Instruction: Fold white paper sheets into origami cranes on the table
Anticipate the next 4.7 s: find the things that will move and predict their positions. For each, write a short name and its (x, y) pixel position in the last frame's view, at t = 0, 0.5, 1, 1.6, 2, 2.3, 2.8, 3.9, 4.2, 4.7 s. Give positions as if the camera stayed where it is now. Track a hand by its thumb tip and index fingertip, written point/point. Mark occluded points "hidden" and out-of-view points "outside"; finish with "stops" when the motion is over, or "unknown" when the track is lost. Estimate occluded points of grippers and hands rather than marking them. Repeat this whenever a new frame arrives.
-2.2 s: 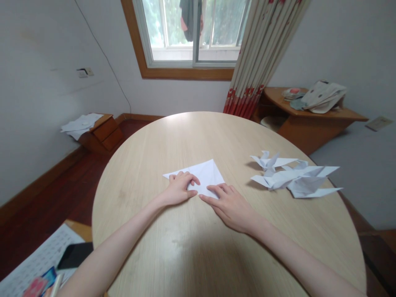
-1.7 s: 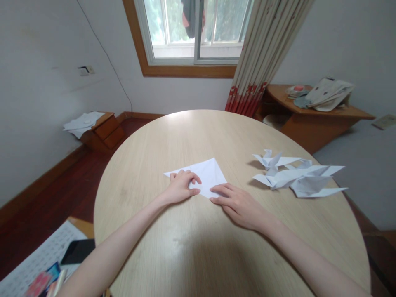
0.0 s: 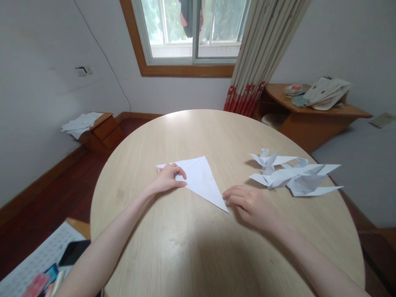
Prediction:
left hand: (186, 184)/(185, 180) (192, 191)/(189, 188) (187, 190)/(186, 186) (175, 187)/(177, 181) (166, 183)/(168, 178) (161, 184)/(163, 179) (157, 182)/(160, 178) (199, 185)/(195, 166) (198, 185)/(196, 166) (193, 179)/(189, 158)
right hand: (236, 201)/(227, 211) (207, 212)/(196, 195) (207, 212)/(197, 196) (209, 208)/(199, 197) (213, 204)/(203, 197) (216, 203)/(205, 197) (217, 202)/(206, 196) (216, 201)/(206, 196) (215, 202)/(205, 196) (219, 203)/(207, 199)

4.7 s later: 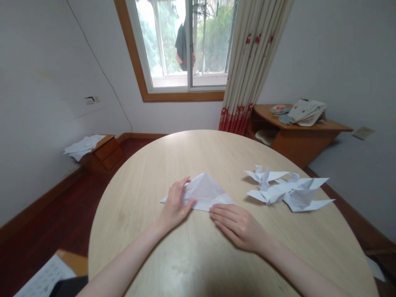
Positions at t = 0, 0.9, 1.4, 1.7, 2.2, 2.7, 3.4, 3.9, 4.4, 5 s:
white square paper sheet being folded: (202, 194) (203, 197) (203, 201) (204, 200) (206, 199) (207, 199) (207, 199) (206, 196) (206, 194) (208, 197)
left hand: (193, 199)/(189, 178) (178, 199)/(184, 207) (190, 204)/(196, 200) (197, 211)/(199, 195) (190, 201)/(195, 191) (187, 199)/(195, 197) (201, 241)/(197, 206) (196, 223)/(203, 211) (197, 215)/(193, 222) (187, 214)/(183, 223)
right hand: (220, 223)/(208, 219) (222, 216)/(211, 209) (214, 228)/(204, 210) (213, 227)/(204, 208) (213, 250)/(201, 219) (217, 270)/(201, 222) (220, 244)/(208, 230) (223, 234)/(203, 221) (217, 214)/(219, 224) (221, 205)/(224, 208)

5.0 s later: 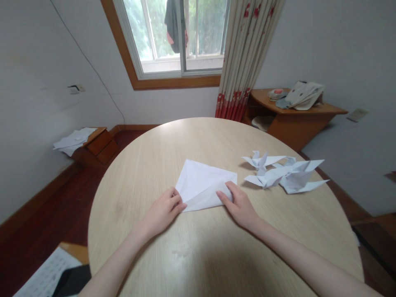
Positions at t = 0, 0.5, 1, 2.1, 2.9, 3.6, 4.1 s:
white square paper sheet being folded: (205, 185) (202, 185) (204, 192) (202, 198) (201, 196) (199, 189) (196, 192)
left hand: (185, 202)/(181, 211) (195, 210)/(189, 216) (201, 226)/(190, 233) (188, 247)/(182, 232) (186, 248)/(195, 230) (198, 231)/(199, 217) (204, 218)/(201, 213)
right hand: (219, 191)/(222, 194) (218, 205)/(206, 193) (210, 214)/(204, 211) (204, 212)/(205, 216) (206, 211)/(206, 216) (215, 203)/(198, 193) (212, 198)/(220, 174)

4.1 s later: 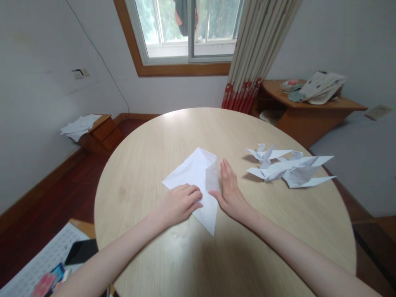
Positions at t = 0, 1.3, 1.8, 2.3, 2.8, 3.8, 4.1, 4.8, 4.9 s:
white square paper sheet being folded: (197, 180) (187, 173) (187, 172) (187, 172) (187, 172) (186, 172) (188, 171) (194, 169) (195, 169)
left hand: (203, 205)/(200, 200) (198, 190)/(201, 186) (198, 191)/(202, 185) (197, 190)/(204, 182) (197, 189)/(205, 182) (197, 189)/(204, 183) (197, 191)/(198, 187) (201, 201)/(206, 188) (197, 200)/(206, 187)
right hand: (212, 187)/(222, 163) (215, 197)/(206, 190) (212, 188)/(205, 181) (213, 188)/(207, 184) (216, 198)/(210, 200) (217, 204)/(218, 211) (216, 189)/(212, 190) (214, 189)/(211, 169) (215, 189)/(213, 170)

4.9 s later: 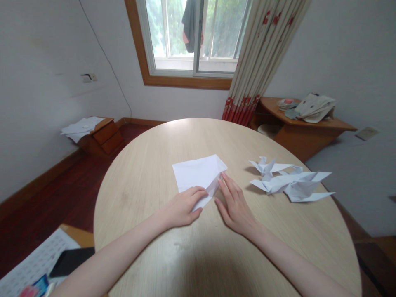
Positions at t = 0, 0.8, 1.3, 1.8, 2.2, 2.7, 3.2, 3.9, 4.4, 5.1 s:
left hand: (201, 209)/(209, 197) (188, 205)/(201, 194) (188, 202)/(192, 204) (182, 193)/(182, 194) (182, 177)/(175, 188) (182, 175)/(174, 188) (178, 174)/(178, 175) (206, 190)/(211, 184) (208, 191)/(209, 189) (208, 193)/(203, 193)
right hand: (219, 199)/(219, 180) (221, 205)/(211, 202) (223, 208)/(209, 201) (225, 208)/(211, 201) (219, 198)/(215, 201) (217, 195)/(222, 203) (220, 194)/(221, 202) (219, 196)/(219, 204) (220, 195)/(218, 201) (222, 200)/(221, 205)

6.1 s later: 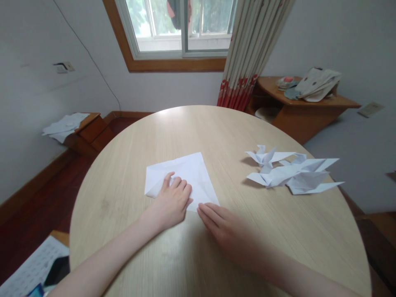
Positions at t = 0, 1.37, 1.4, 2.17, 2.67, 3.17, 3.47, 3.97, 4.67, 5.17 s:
white square paper sheet being folded: (185, 178) (185, 193) stops
left hand: (190, 197)/(187, 197) (187, 212)/(181, 211) (186, 211)/(181, 211) (187, 215)/(181, 211) (188, 216)/(182, 211) (187, 217)/(182, 211) (187, 217)/(182, 211) (188, 216)/(182, 210) (188, 217)/(182, 210) (189, 214)/(183, 211)
right hand: (211, 227)/(196, 216) (193, 247)/(184, 231) (192, 247)/(183, 230) (201, 242)/(184, 232) (212, 249)/(209, 255) unknown

